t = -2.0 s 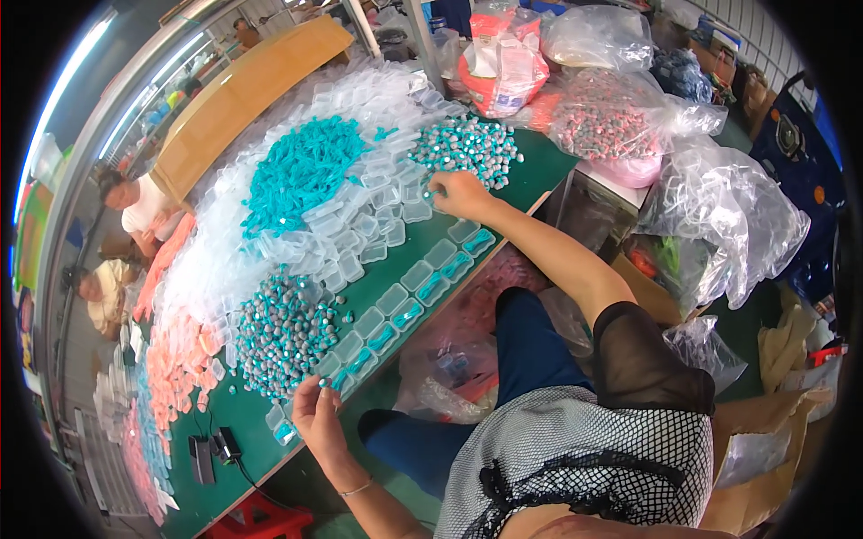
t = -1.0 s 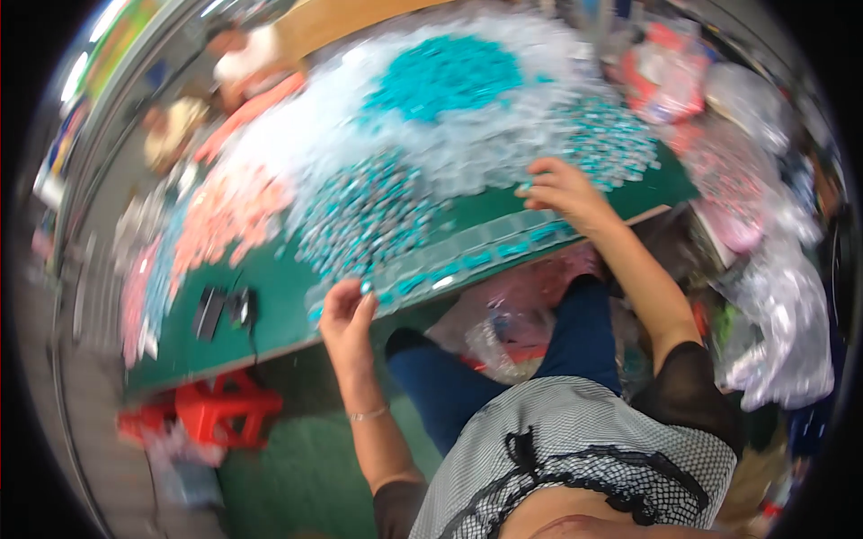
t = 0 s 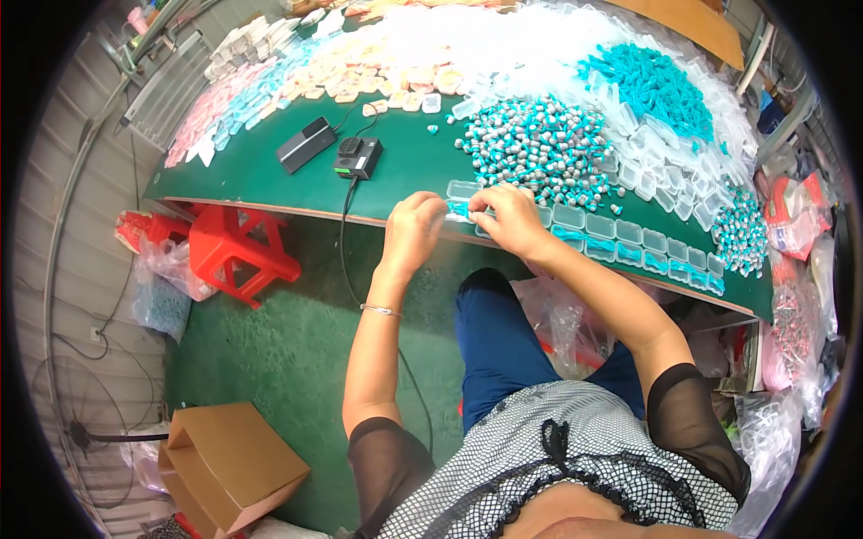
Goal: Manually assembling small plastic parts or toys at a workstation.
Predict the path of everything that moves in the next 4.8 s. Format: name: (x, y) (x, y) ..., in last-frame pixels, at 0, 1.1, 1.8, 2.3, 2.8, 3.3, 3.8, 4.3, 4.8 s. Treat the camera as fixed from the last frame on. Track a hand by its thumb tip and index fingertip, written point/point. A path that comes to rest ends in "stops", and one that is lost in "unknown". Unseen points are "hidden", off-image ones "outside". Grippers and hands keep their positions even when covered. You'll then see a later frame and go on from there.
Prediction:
left hand: (442, 215)/(442, 208) (449, 210)/(454, 205) (447, 206)/(442, 199) (406, 326)/(404, 334) outside outside (465, 169)/(462, 155) (445, 164)/(442, 158) (435, 157)/(436, 148)
right hand: (473, 218)/(473, 211) (473, 212)/(474, 206) (474, 214)/(474, 204) (525, 357)/(523, 353) (525, 363)/(523, 359) (520, 369)/(521, 364) (573, 352)/(570, 345) (657, 319)/(656, 310) (708, 220)/(708, 215)

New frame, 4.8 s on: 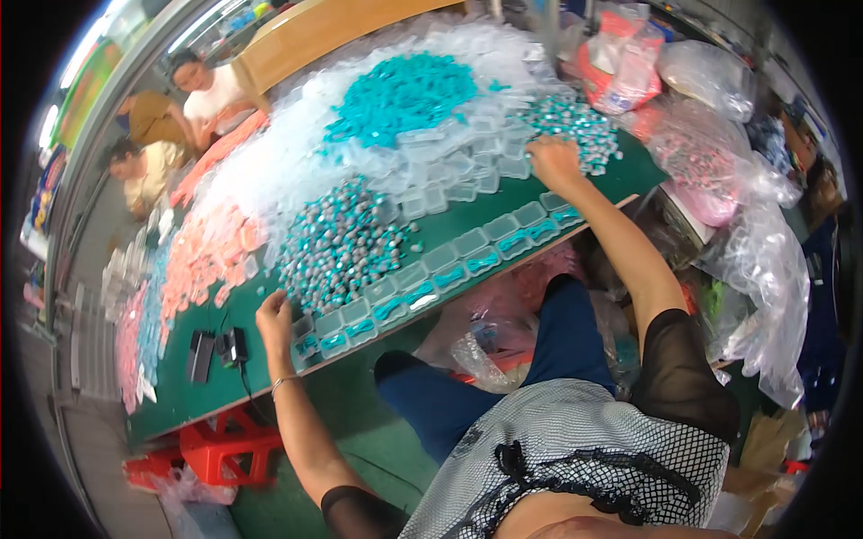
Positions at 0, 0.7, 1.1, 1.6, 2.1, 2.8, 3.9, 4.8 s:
small teal and grey plug: hidden (294, 304) (287, 300) (328, 341) stops
small teal and grey plug: hidden (552, 135) (476, 199) (342, 337) stops
left hand: (285, 300)/(283, 291) (295, 307)/(295, 297) (294, 305)/(288, 300) (339, 341)/(330, 336) (340, 342)/(334, 339) (299, 304)/(293, 295) (285, 301)/(282, 297) (279, 313)/(275, 307)
right hand: (539, 158)/(535, 153) (551, 139)/(552, 129) (487, 204)/(478, 191) (355, 336)/(350, 335) (352, 335)/(349, 332) (354, 329)/(353, 323) (371, 290)/(357, 280) (516, 164)/(510, 156)

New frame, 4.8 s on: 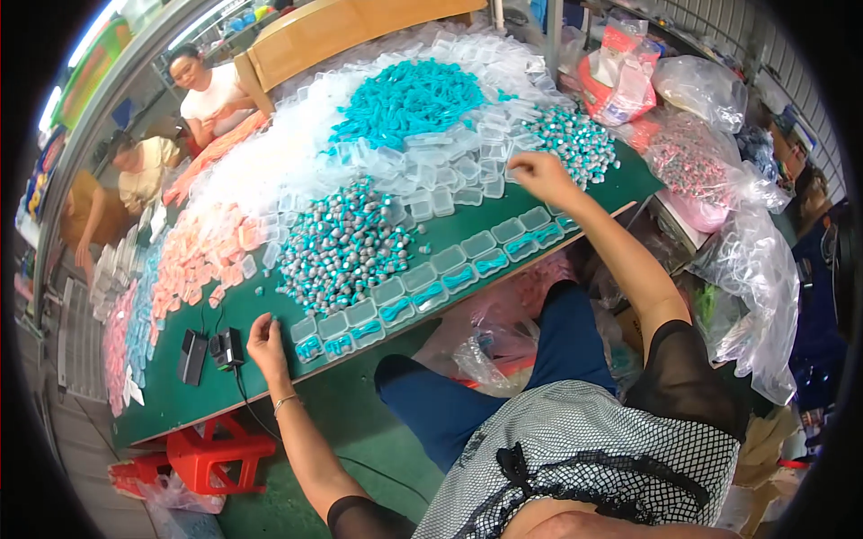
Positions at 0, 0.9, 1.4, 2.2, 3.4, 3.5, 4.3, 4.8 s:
small teal and grey plug: (274, 318) (276, 321) (361, 336) stops
small teal and grey plug: hidden (539, 159) (376, 330) stops
small teal and grey plug: hidden hidden hidden hidden (282, 313) (277, 310) (279, 313) (339, 309)
small teal and grey plug: hidden hidden hidden hidden hidden hidden (547, 172) (464, 265)
left hand: (274, 322)/(270, 316) (279, 329)/(274, 326) (364, 341)/(362, 335) (358, 334)/(355, 327) (275, 313)/(275, 312) (270, 311)/(268, 309) (276, 318)/(270, 312) (335, 311)/(330, 307)
right hand: (514, 174)/(508, 166) (544, 161)/(542, 158) (388, 328)/(385, 327) (385, 327)/(382, 320) (485, 220)/(485, 219) (521, 184)/(519, 181) (549, 179)/(548, 175) (467, 268)/(459, 261)

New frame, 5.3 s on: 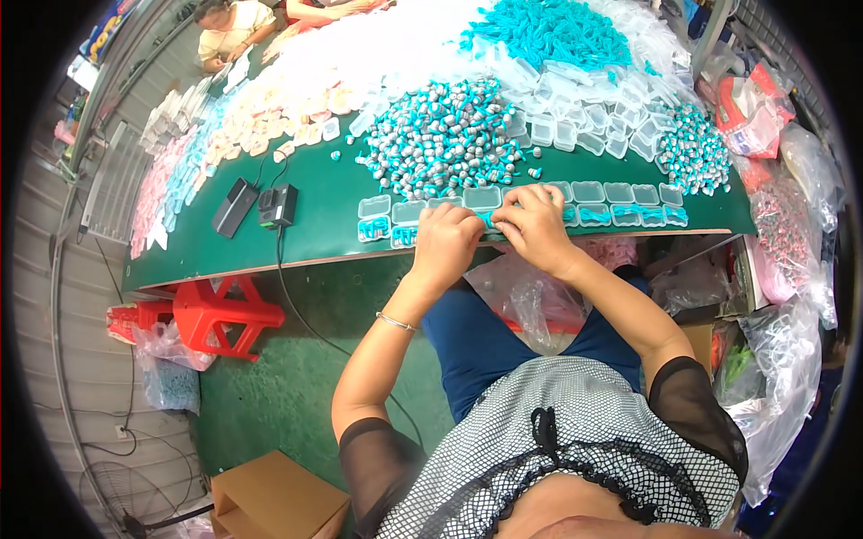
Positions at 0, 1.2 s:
small teal and grey plug: (483, 222) (463, 229)
left hand: (478, 232)/(479, 228) (410, 179)/(399, 175)
right hand: (501, 225)/(499, 220) (610, 186)/(610, 181)

